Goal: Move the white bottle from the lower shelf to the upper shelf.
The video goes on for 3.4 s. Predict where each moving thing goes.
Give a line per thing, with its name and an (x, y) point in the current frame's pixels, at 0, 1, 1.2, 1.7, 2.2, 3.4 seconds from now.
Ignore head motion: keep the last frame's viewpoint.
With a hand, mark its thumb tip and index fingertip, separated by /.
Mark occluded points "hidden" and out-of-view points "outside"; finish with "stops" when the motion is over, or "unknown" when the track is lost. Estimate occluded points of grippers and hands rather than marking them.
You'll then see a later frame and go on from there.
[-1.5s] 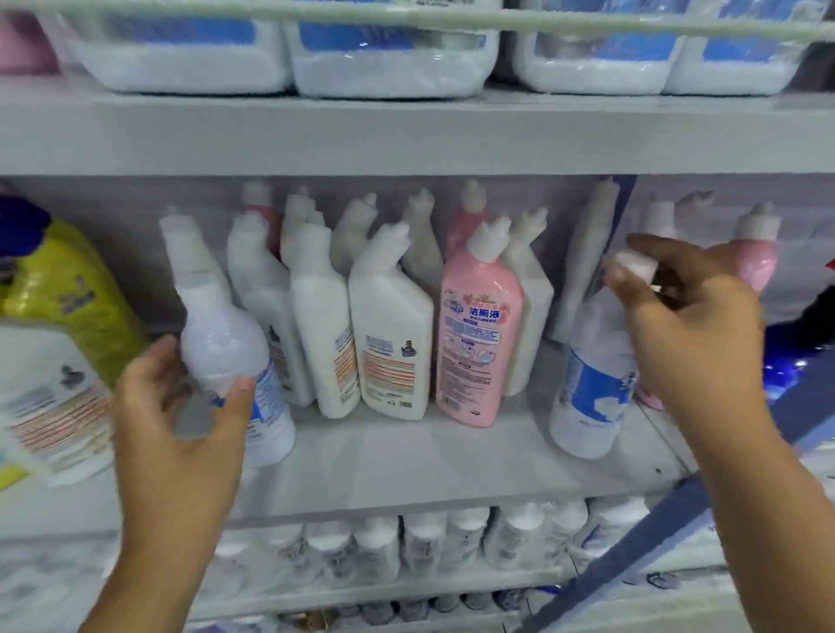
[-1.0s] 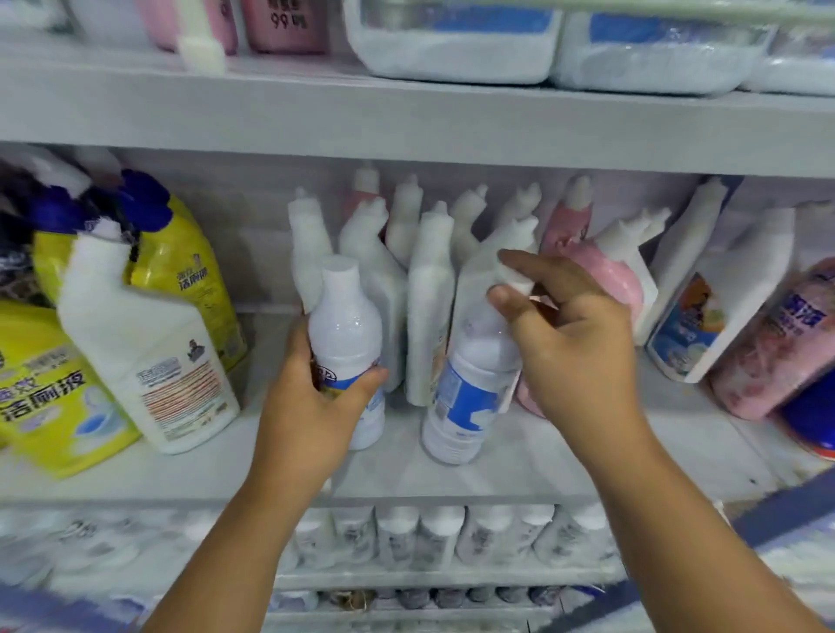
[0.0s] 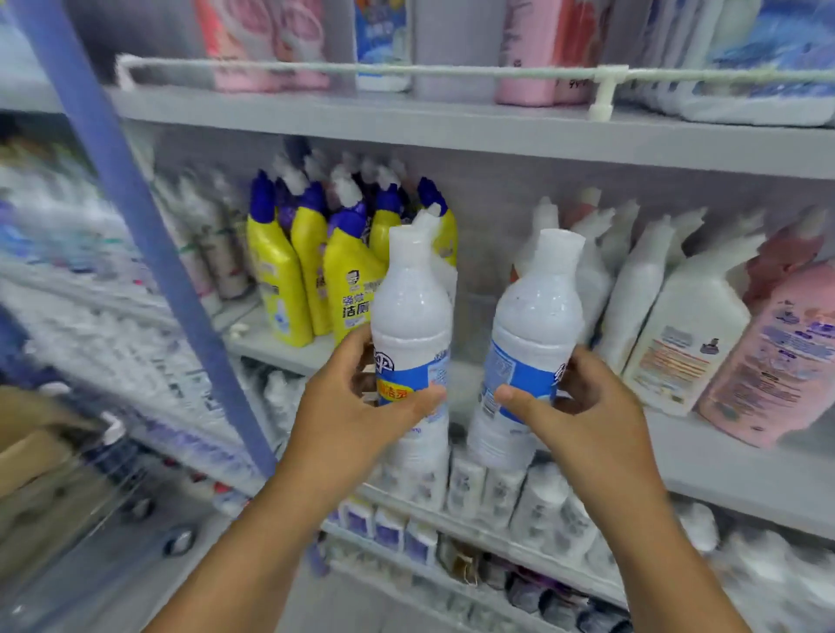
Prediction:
white round bottle with blue label: (411, 350) outside outside outside outside outside
white round bottle with blue label: (527, 355) (24, 187) (21, 140) (28, 84) outside outside
left hand: (437, 393)/(407, 330) outside outside outside outside outside
right hand: (503, 396)/(523, 349) outside outside outside outside outside

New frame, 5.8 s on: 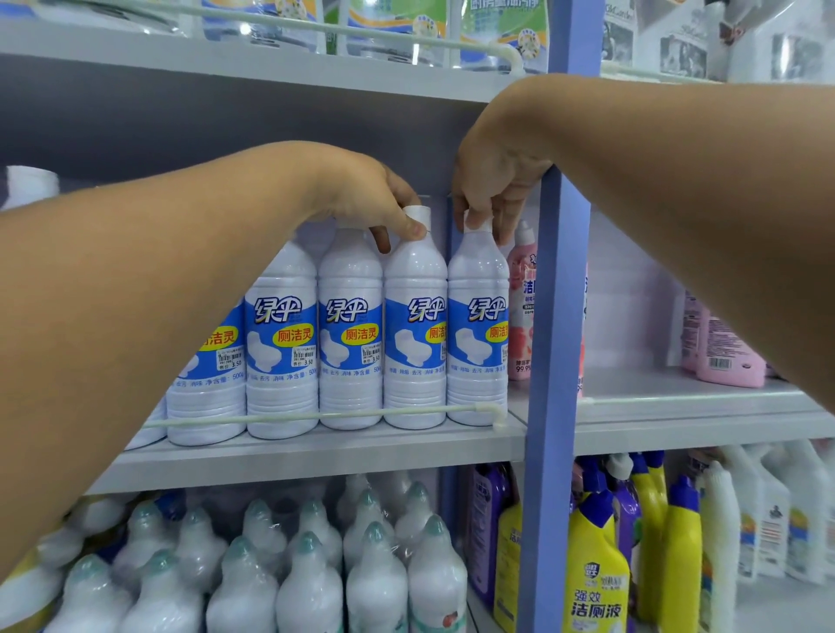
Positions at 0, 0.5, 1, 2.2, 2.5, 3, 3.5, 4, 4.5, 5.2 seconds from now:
left hand: (424, 234)/(420, 229) (360, 214)/(348, 220) (298, 220)/(288, 224) (294, 211)/(294, 212) (294, 213)/(291, 211) (287, 207)/(283, 203) (286, 208)/(278, 202) (286, 210)/(278, 201) (280, 188)/(247, 145) outside/(648, 602)

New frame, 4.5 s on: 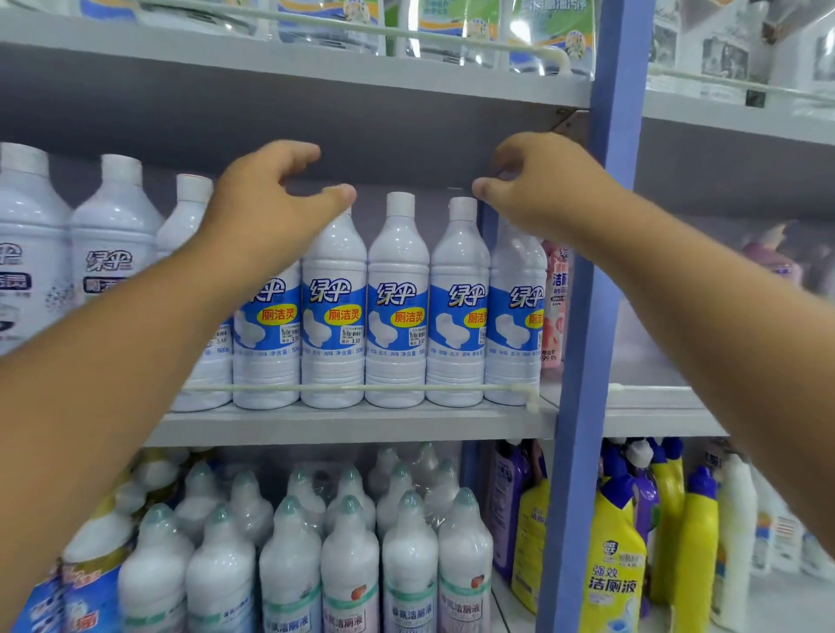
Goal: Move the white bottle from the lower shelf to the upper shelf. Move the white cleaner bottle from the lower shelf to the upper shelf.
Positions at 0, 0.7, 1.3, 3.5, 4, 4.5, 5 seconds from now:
white angled-neck cleaner bottle: (733, 539) (733, 539) (733, 539) outside (695, 312) (660, 315) (627, 312)
white angled-neck cleaner bottle: hidden (751, 503) (751, 503) outside (767, 312) (690, 315) (670, 310)
left hand: (347, 179)/(315, 139) outside/(670, 565) outside/(825, 616) outside (704, 308)/(677, 293) (669, 270)/(640, 257) (639, 274)/(615, 250)
right hand: (476, 180)/(494, 160) outside outside outside (762, 316)/(746, 312) (685, 327)/(683, 322) (663, 298)/(666, 293)

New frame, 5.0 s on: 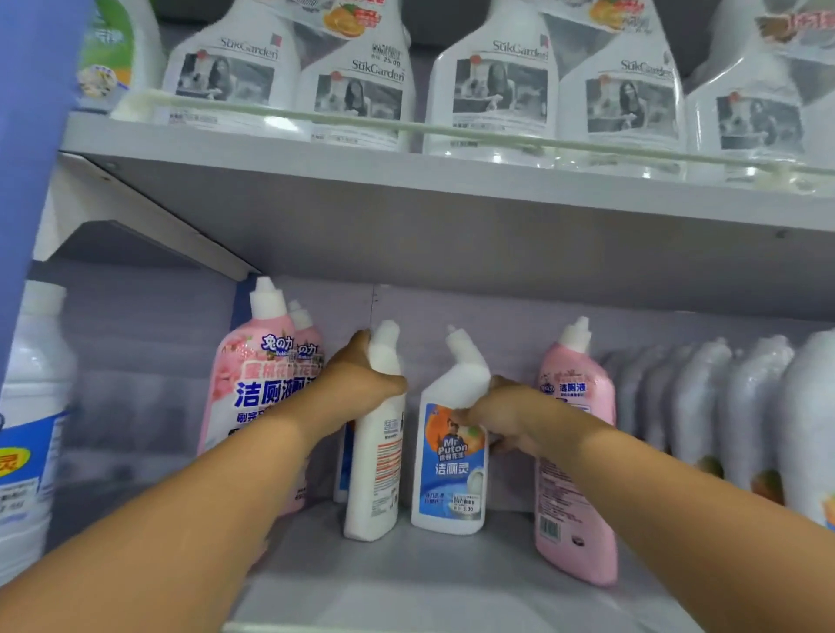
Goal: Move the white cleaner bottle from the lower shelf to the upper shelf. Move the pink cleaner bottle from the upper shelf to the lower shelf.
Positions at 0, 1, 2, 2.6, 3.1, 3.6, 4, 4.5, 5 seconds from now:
white angled-neck cleaner bottle: (451, 437) (439, 426) stops
pink cleaner bottle: (250, 392) (250, 392) (250, 392) (250, 392) (250, 392) (233, 434) (170, 424) (155, 422) (234, 342)
pink cleaner bottle: (307, 359) (307, 359) (307, 359) (307, 359) (307, 359) (307, 359) (293, 411) (298, 405) (438, 344)
left hand: (406, 382)/(386, 346) (406, 443)/(378, 362) (398, 438)/(364, 416) (385, 439)/(369, 427) (383, 403)/(359, 395) (266, 421)/(225, 371) (186, 418)/(142, 354) (177, 415)/(150, 405) (249, 389)/(213, 336)
right hand: (452, 417)/(459, 409) (442, 457)/(461, 433) (446, 460)/(459, 442) (440, 461)/(456, 445) (442, 455)/(449, 455) (338, 364)/(350, 373) (242, 400)/(297, 381) (236, 434)/(259, 410) (381, 400)/(416, 339)

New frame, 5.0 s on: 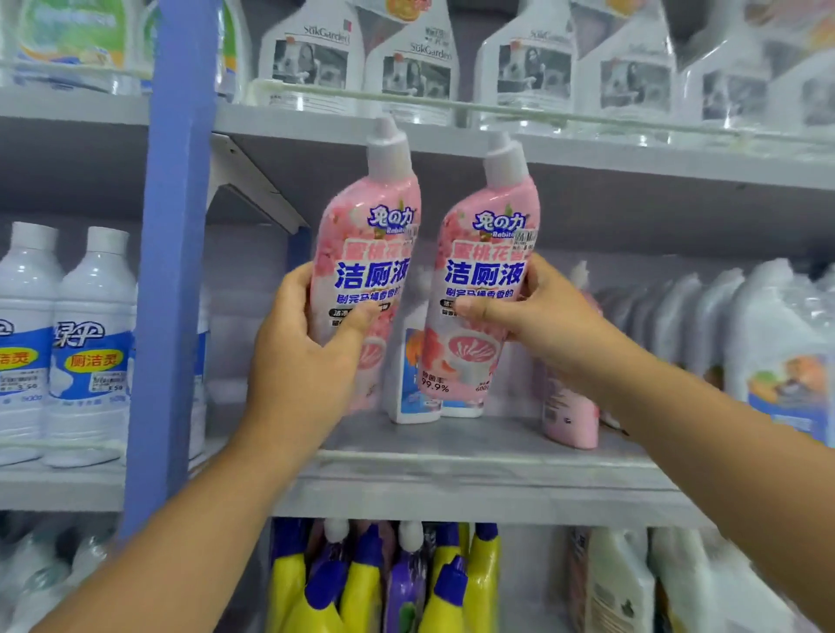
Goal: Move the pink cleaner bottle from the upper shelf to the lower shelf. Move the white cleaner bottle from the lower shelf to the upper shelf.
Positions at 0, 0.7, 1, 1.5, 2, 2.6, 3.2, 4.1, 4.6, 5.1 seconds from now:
pink cleaner bottle: (365, 268) outside outside (564, 591) (570, 560) stops
pink cleaner bottle: (480, 277) outside outside outside (708, 632) (708, 632) (708, 632) (708, 632) (708, 632) hidden
white angled-neck cleaner bottle: hidden (644, 599) (644, 599) (644, 599) (638, 602) (620, 604) outside outside (480, 295) (425, 350)
white angled-neck cleaner bottle: hidden (782, 611) (782, 611) (782, 611) (782, 611) outside outside outside (660, 316) (518, 360)
left hand: (368, 301)/(338, 267) outside outside (582, 608)/(555, 590) (637, 546)/(609, 508) (617, 554)/(598, 518) (620, 627)/(586, 597) outside (499, 306)/(464, 273) (441, 351)/(425, 327)
right hand: (453, 309)/(470, 270) outside outside outside (774, 593)/(780, 566) (748, 629)/(752, 586) outside outside (628, 315)/(615, 299) (500, 349)/(515, 339)

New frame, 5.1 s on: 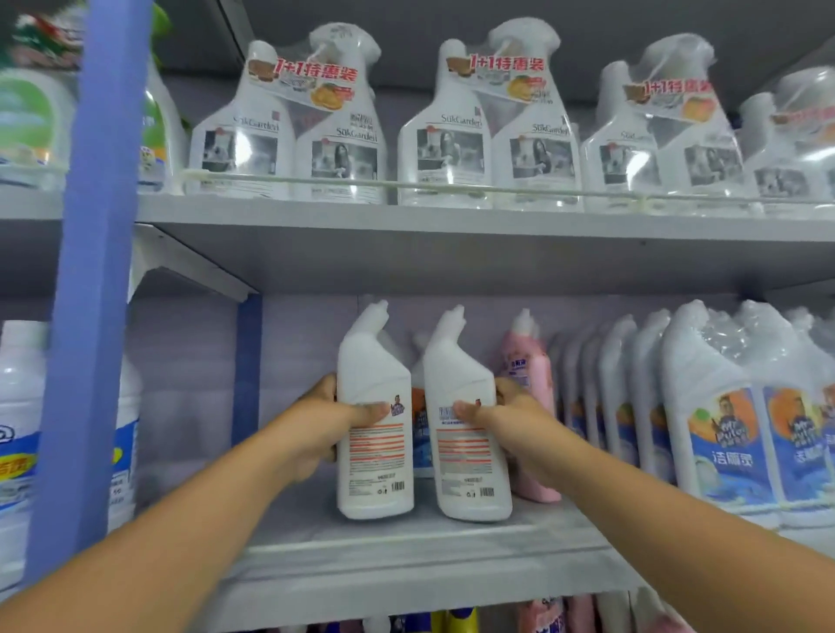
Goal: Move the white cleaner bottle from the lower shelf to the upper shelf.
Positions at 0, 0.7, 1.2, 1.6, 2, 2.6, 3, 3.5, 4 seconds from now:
white angled-neck cleaner bottle: (465, 420) (454, 419) (449, 418) (440, 417) stops
left hand: (390, 415)/(374, 390) (370, 350)/(378, 347) (389, 346)/(393, 345) (393, 340)/(396, 342) (389, 417)/(388, 373) (386, 436)/(380, 370) (387, 436)/(379, 373) (381, 422)/(372, 376) (404, 402)/(357, 368)
right hand: (450, 408)/(466, 394) (438, 348)/(440, 348) (430, 339)/(438, 328) (435, 342)/(438, 327) (428, 394)/(444, 370) (431, 408)/(444, 389) (438, 438)/(452, 408) (437, 443)/(439, 437) (459, 435)/(485, 415)

